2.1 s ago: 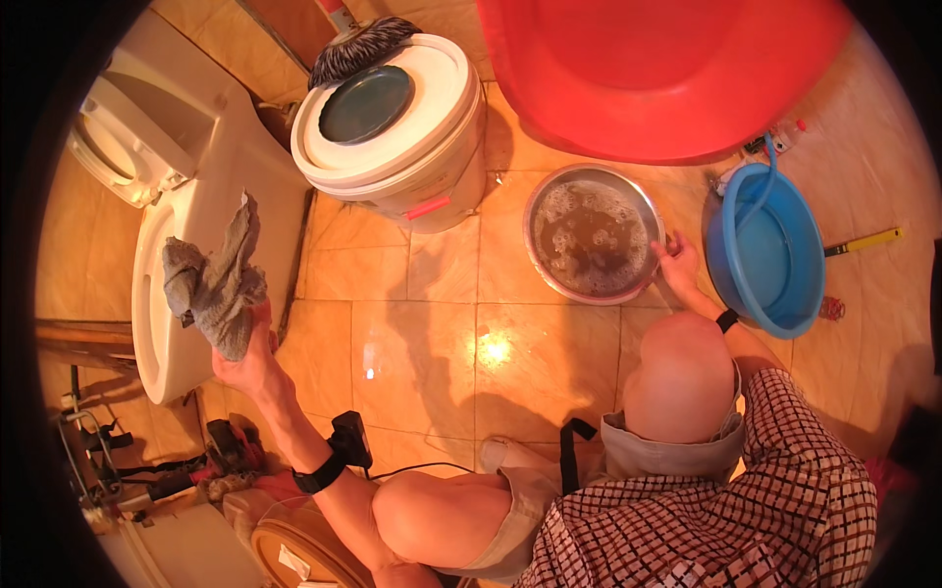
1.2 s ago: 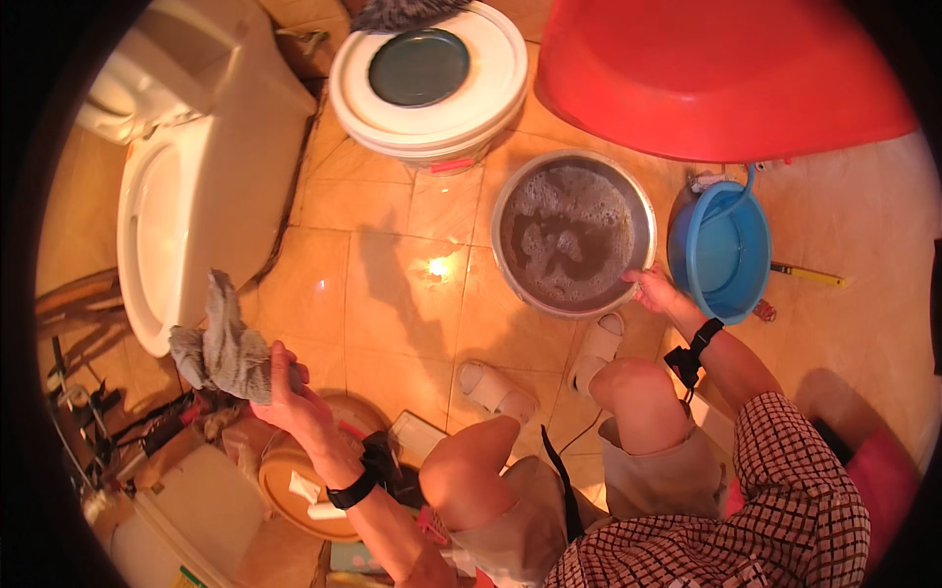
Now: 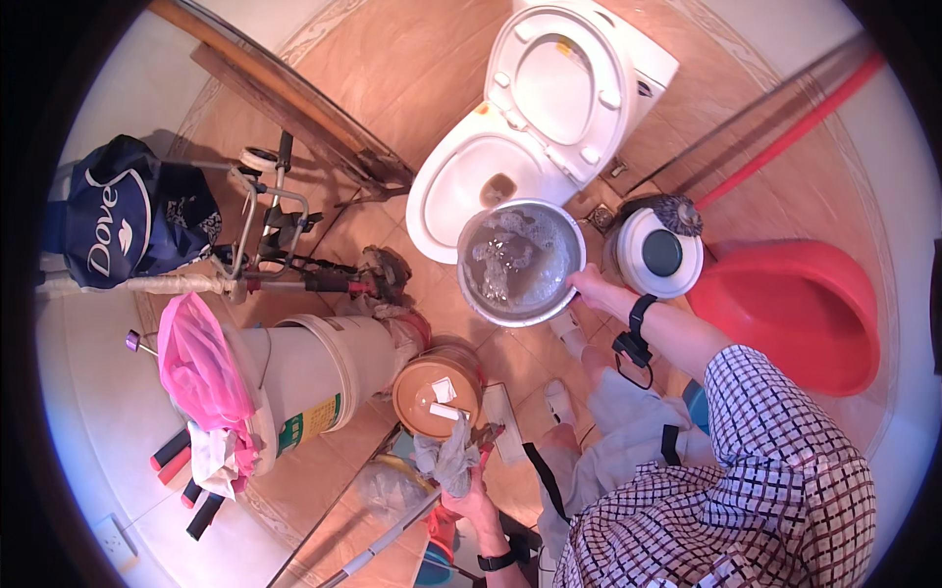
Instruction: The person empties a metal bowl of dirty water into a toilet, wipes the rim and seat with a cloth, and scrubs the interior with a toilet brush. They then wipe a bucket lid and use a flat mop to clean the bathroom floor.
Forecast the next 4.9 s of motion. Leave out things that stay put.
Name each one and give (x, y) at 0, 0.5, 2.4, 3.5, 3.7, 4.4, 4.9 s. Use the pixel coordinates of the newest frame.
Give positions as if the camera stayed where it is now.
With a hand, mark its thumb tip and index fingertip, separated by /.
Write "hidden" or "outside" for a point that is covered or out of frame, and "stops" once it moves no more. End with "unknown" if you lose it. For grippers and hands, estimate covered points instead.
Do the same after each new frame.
metal bowl: (521, 262) (491, 241) (508, 247) (735, 403) (737, 402) (734, 397) (760, 394)
gray cloth: (447, 457) (428, 442) (448, 412) (672, 398) (680, 427) (681, 425) (694, 433)
left hand: (475, 466)/(461, 463) (458, 447)/(444, 444) (473, 432)/(465, 427) (672, 417)/(670, 414) (678, 442)/(679, 439) (679, 447)/(679, 442) (693, 452)/(692, 445)
right hand: (566, 282)/(564, 279) (531, 254)/(529, 248) (566, 287)/(561, 290) (730, 429)/(726, 429) (732, 425)/(728, 428) (725, 421)/(721, 423) (752, 428)/(751, 424)

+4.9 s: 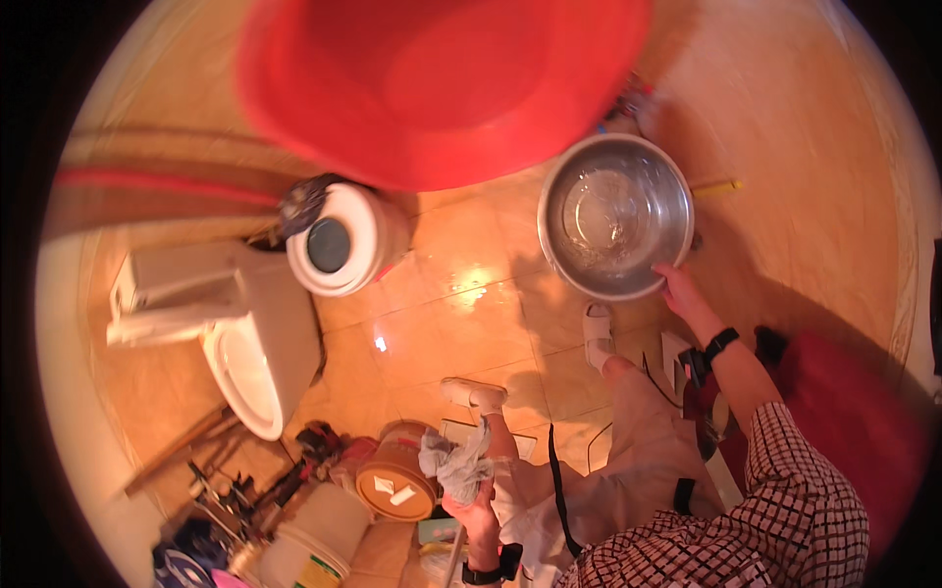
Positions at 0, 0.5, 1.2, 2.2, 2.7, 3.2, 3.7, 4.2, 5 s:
metal bowl: (615, 216) (370, 410) (311, 519) (314, 481) (286, 458) (288, 458) (267, 477) (229, 503) (302, 437)
gray cloth: (458, 463) (349, 543) (308, 562) (302, 555) (312, 559) (334, 568) (329, 563) (316, 562) (304, 537)
left hand: (489, 476)/(477, 472) (371, 558)/(360, 548) (320, 573)/(321, 571) (309, 562)/(312, 560) (317, 563)/(319, 563) (339, 573)/(340, 573) (336, 570)/(336, 569) (326, 570)/(325, 569) (315, 546)/(314, 543)
right hand: (657, 264)/(654, 255) (431, 431)/(427, 417) (333, 523)/(334, 516) (325, 464)/(327, 454) (295, 448)/(298, 445) (299, 451)/(300, 448) (280, 466)/(282, 465) (255, 507)/(254, 515) (320, 435)/(331, 434)

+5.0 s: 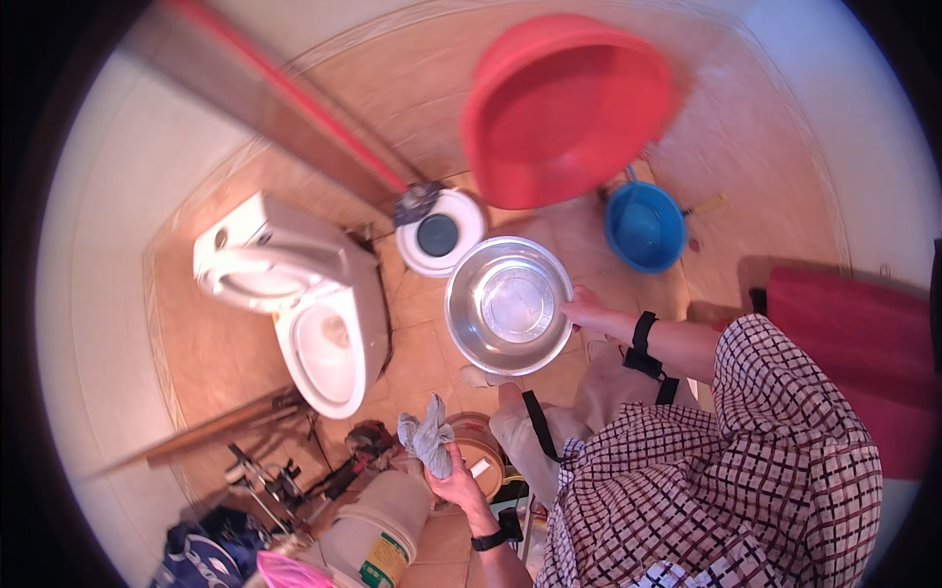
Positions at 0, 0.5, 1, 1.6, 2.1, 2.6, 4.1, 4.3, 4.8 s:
metal bowl: (509, 306) (535, 300) (554, 311) (608, 299) (559, 304) (544, 323) (546, 317) (557, 294) (554, 291)
gray cloth: (428, 437) (460, 346) (445, 349) (492, 370) (558, 362) (549, 371) (518, 377) (528, 358) (504, 331)
left hand: (452, 448)/(439, 447) (478, 364)/(472, 365) (465, 365)/(457, 368) (512, 386)/(504, 387) (574, 374)/(571, 379) (565, 383)/(563, 387) (531, 391)/(523, 391) (541, 373)/(535, 373) (517, 350)/(503, 346)
right hand: (557, 303)/(560, 308) (596, 281)/(596, 289) (607, 291)/(606, 285) (646, 289)/(645, 288) (607, 274)/(608, 278) (595, 292)/(596, 297) (587, 309)/(587, 310) (597, 306)/(599, 303) (619, 207)/(615, 210)

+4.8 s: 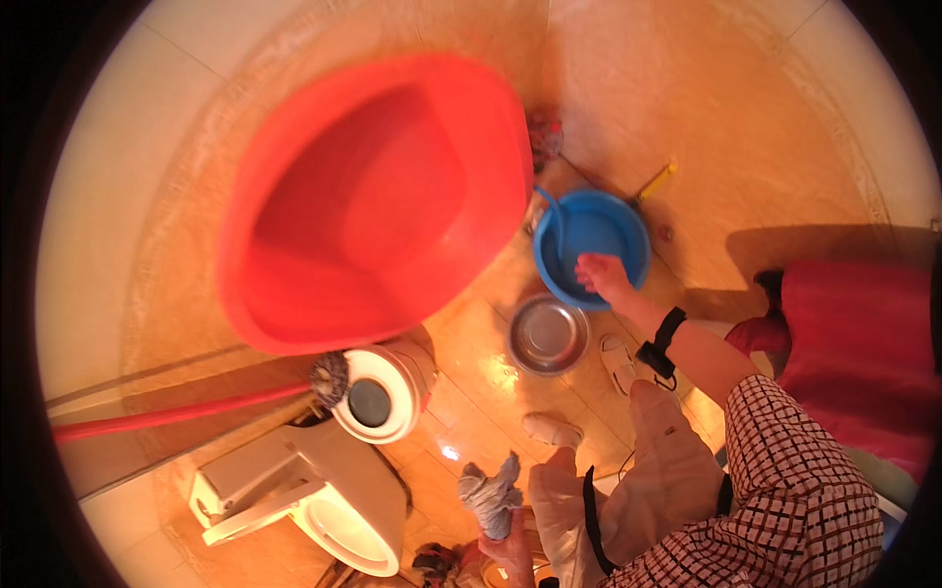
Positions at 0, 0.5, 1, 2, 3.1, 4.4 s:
gray cloth: (492, 494) (363, 401) hidden (788, 203) outside outside
large red plastic tub: (377, 201) (459, 146) (728, 63) (786, 401) stops
left hand: (513, 512)/(498, 510) (433, 426)/(409, 406) outside (816, 243)/(788, 235) outside outside
right hand: (580, 259)/(577, 261) (587, 76)/(594, 61) (806, 82)/(808, 75) (778, 170)/(768, 153) (657, 554)/(640, 536) outside

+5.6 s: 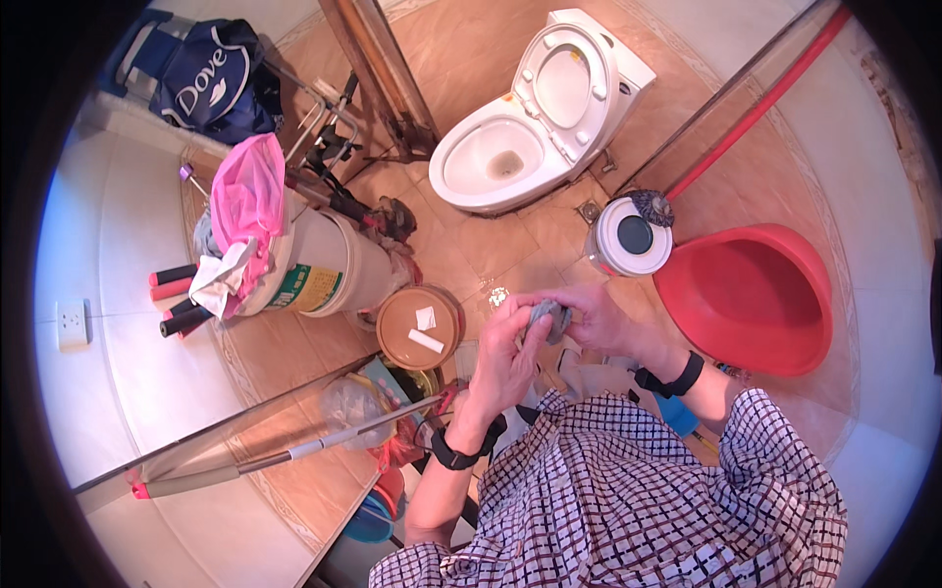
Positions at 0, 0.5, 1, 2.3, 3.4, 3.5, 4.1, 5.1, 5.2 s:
gray cloth: (549, 318) (536, 298) (539, 304) (575, 284) (524, 306) (525, 302) (532, 339) (573, 290) (571, 287)
left hand: (551, 321)/(555, 316) (502, 315)/(506, 312) (503, 320)/(487, 303) (509, 299)/(500, 298) (493, 351)/(486, 341) (495, 353)/(488, 345) (483, 376)/(486, 374) (509, 314)/(495, 294) (520, 322)/(502, 285)
right hand: (555, 326)/(534, 293) (570, 302)/(560, 293) (601, 312)/(603, 304) (628, 275)/(623, 264) (589, 301)/(581, 289) (582, 314)/(576, 304) (621, 293)/(609, 283) (629, 271)/(627, 266) (622, 273)/(629, 254)

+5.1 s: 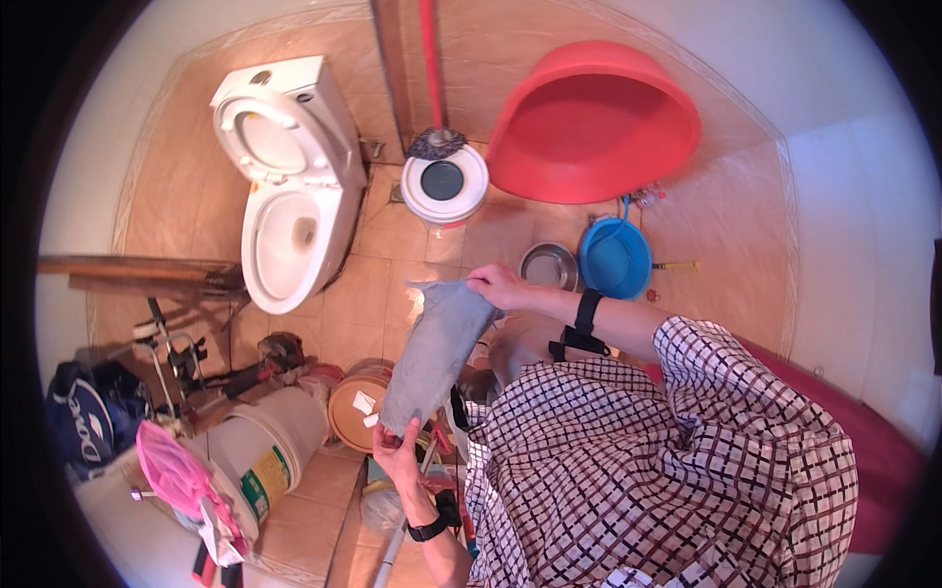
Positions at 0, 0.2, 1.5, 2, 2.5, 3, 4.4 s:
gray cloth: (437, 350) (430, 355) (454, 320) (356, 234) (353, 229) (357, 245) (278, 305)
left hand: (410, 420)/(388, 412) (422, 419)/(384, 404) (405, 448)/(419, 438) (352, 416)/(368, 407) (352, 365)/(366, 361) (359, 386)/(372, 380) (355, 403)/(371, 397)
right hand: (466, 284)/(463, 277) (457, 302)/(451, 273) (416, 294)/(394, 284) (333, 233)/(326, 234) (351, 232)/(353, 221) (356, 255)/(357, 240) (280, 297)/(269, 297)

